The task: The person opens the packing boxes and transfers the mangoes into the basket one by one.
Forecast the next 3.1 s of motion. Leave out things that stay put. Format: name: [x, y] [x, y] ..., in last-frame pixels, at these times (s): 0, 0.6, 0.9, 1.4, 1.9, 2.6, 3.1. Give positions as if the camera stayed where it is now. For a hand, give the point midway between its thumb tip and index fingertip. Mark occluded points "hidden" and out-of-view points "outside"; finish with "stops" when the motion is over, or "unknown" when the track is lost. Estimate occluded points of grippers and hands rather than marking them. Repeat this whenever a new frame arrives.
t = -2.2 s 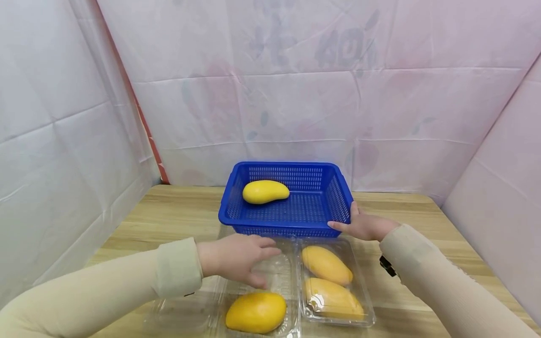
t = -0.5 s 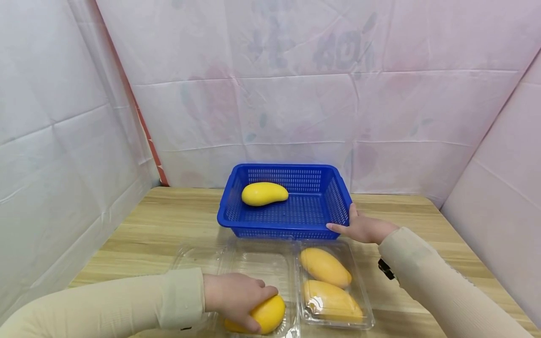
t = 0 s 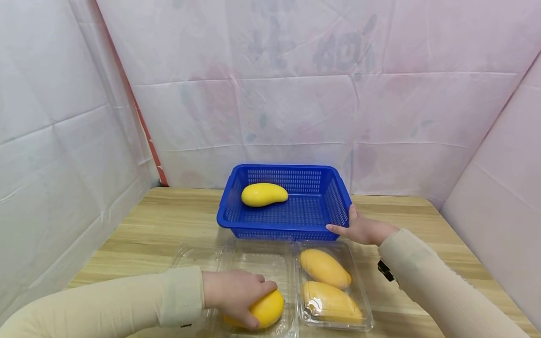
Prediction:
plump orange-yellow mango: [255, 309] [255, 291] [253, 283] [251, 269] [253, 255] [252, 229] [255, 208]
left hand: [275, 314] [274, 293] [272, 284] [269, 271] [269, 257] [270, 230] [273, 205]

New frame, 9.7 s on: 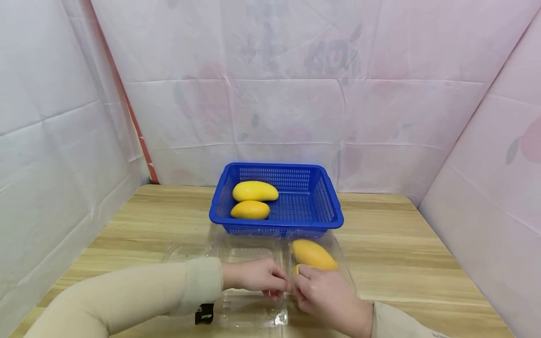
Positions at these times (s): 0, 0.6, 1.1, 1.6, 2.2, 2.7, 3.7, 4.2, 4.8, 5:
clear plastic clamshell box: [320, 272] [320, 272] [320, 273] [319, 275] [317, 280] [314, 281] [322, 289] [330, 293] [325, 283] [325, 283]
left hand: [298, 297] [303, 299] [302, 298] [301, 307] [291, 291] [289, 256] [291, 256] [296, 265] [303, 247] [302, 246]
right hand: [310, 297] [311, 297] [309, 299] [309, 304] [311, 313] [303, 300] [300, 252] [304, 251] stops

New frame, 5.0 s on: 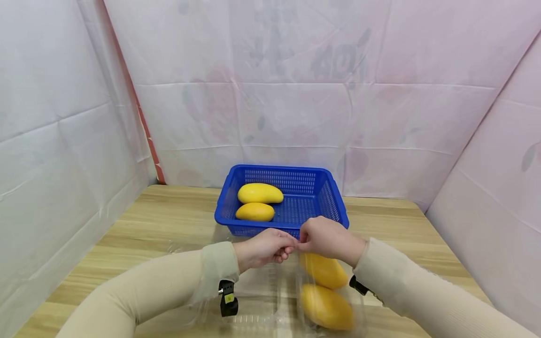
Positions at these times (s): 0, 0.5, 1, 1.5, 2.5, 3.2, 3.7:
left hand: [307, 249] [301, 253] [299, 257] stops
right hand: [309, 253] [311, 250] [306, 253] stops

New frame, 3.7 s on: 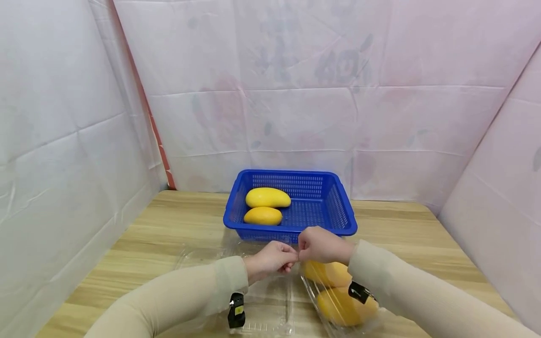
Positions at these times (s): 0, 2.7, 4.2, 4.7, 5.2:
oval yellow mango: [326, 272] [326, 272] [310, 268] [310, 269] [313, 259]
left hand: [307, 264] [291, 264] [246, 212] stops

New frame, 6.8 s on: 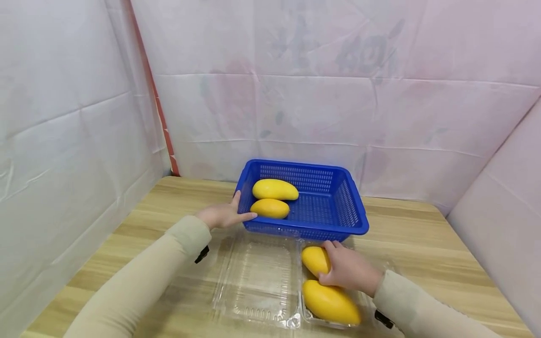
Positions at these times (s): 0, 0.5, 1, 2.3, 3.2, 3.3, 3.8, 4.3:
oval yellow mango: [323, 265] [324, 264] [325, 263] [324, 257] [326, 248] [326, 246] [329, 228] [331, 211]
right hand: [329, 267] [328, 266] [330, 263] [331, 258] [334, 248] [334, 247] [337, 227] [338, 209]

